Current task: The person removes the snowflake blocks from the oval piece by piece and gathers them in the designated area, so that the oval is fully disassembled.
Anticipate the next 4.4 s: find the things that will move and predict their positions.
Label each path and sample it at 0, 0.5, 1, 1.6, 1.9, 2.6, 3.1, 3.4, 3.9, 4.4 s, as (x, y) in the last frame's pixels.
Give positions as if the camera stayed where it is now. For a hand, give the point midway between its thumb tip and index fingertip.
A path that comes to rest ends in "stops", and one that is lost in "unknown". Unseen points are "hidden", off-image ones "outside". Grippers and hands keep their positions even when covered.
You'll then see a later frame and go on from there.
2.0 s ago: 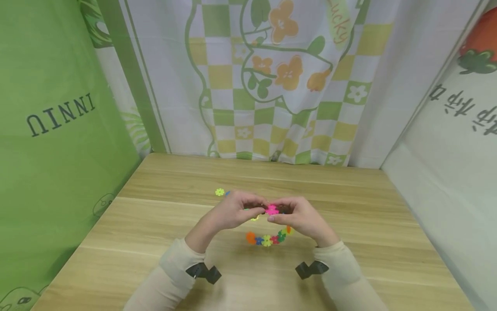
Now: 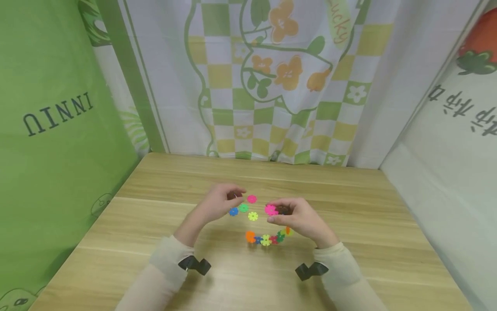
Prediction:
pink snowflake block: (271, 210) (271, 212) (262, 204) (261, 205) (260, 206) (231, 196) (219, 208) (216, 210) hidden hidden
left hand: (249, 196) (272, 214) (265, 206) (270, 209) (268, 209) (241, 197) (226, 209) (223, 209) (233, 205) (273, 209)

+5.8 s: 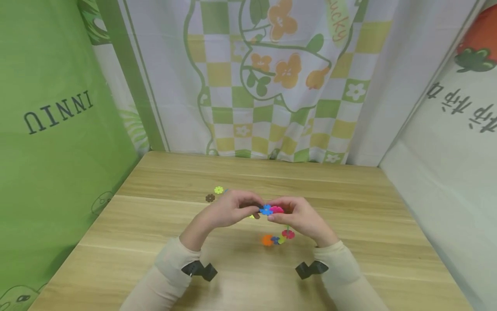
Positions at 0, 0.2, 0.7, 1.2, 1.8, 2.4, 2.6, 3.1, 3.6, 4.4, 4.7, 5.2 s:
brown snowflake block: (260, 209) (260, 209) (260, 209) (258, 208) (258, 209) (258, 209) (257, 209) (241, 203) (227, 215) hidden hidden hidden
left hand: (266, 208) (265, 209) (265, 210) (264, 210) (263, 211) (264, 213) (262, 213) (250, 205) (234, 212) (268, 212) (273, 213) (269, 206)

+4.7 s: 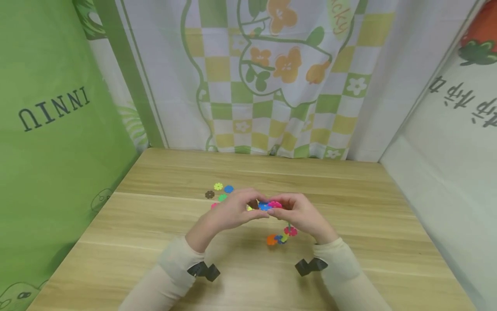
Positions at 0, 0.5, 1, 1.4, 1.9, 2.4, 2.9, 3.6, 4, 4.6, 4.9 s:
blue snowflake block: (265, 206) (261, 199) (260, 198) (260, 198) (261, 200) (260, 200) (251, 203) (241, 206) (239, 210) (241, 216) (241, 216)
pink snowflake block: (275, 205) (271, 199) (270, 198) (269, 198) (268, 199) (268, 199) (270, 196) (270, 197) (269, 198) (266, 201) (265, 203)
left hand: (273, 210) (269, 203) (269, 200) (268, 200) (267, 201) (266, 200) (263, 199) (249, 205) (247, 211) (263, 198) (270, 204)

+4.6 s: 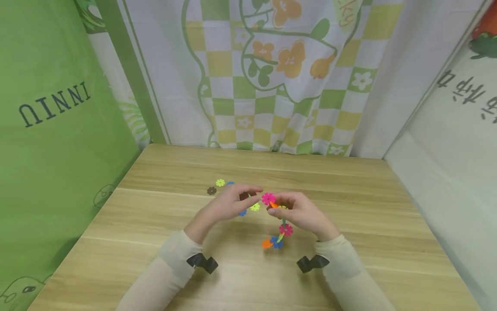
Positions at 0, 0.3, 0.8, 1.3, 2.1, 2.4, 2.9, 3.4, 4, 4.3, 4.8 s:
multicolored snowflake block chain: (286, 230) (285, 229) (290, 223) (289, 223) (295, 225) stops
pink snowflake block: (269, 199) (267, 201) (263, 202) (259, 200) (255, 199) (255, 198) (255, 202) (252, 212) (249, 219) stops
left hand: (265, 195) (272, 202) (273, 205) (270, 203) (267, 204) (268, 203) (266, 203) (261, 216) (256, 208) (258, 205) (268, 205)

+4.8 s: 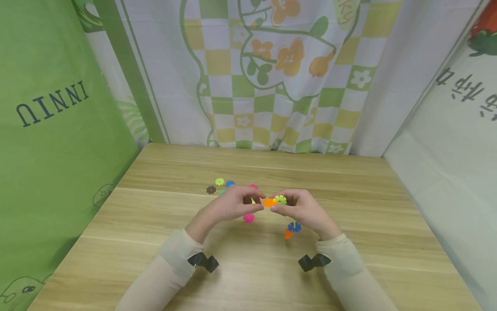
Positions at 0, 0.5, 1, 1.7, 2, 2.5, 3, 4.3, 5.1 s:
multicolored snowflake block chain: (294, 225) (294, 226) (288, 222) (281, 216) (281, 216) (279, 216) (282, 214) stops
orange snowflake block: (269, 202) (270, 203) (267, 201) (264, 196) (264, 195) (265, 197) (261, 191) (259, 196) (257, 197)
left hand: (267, 204) (271, 208) (269, 205) (270, 198) (270, 198) (269, 198) (266, 196) (267, 195) (271, 185)

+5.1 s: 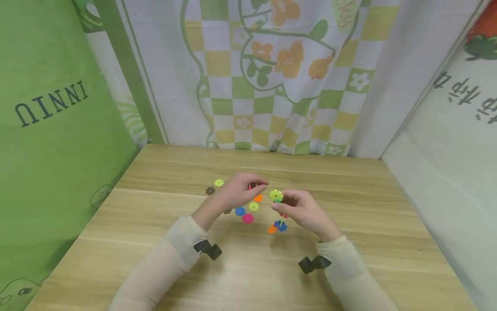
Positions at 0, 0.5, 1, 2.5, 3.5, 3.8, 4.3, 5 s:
multicolored snowflake block chain: (283, 217) (282, 218) (287, 219) (285, 202) (285, 203) (285, 204) (286, 204) (281, 210)
yellow snowflake block: (276, 195) (274, 198) (266, 198) (245, 184) (210, 183) stops
left hand: (271, 187) (275, 197) (271, 194) (255, 185) (212, 175) (217, 178) (245, 187) (269, 211)

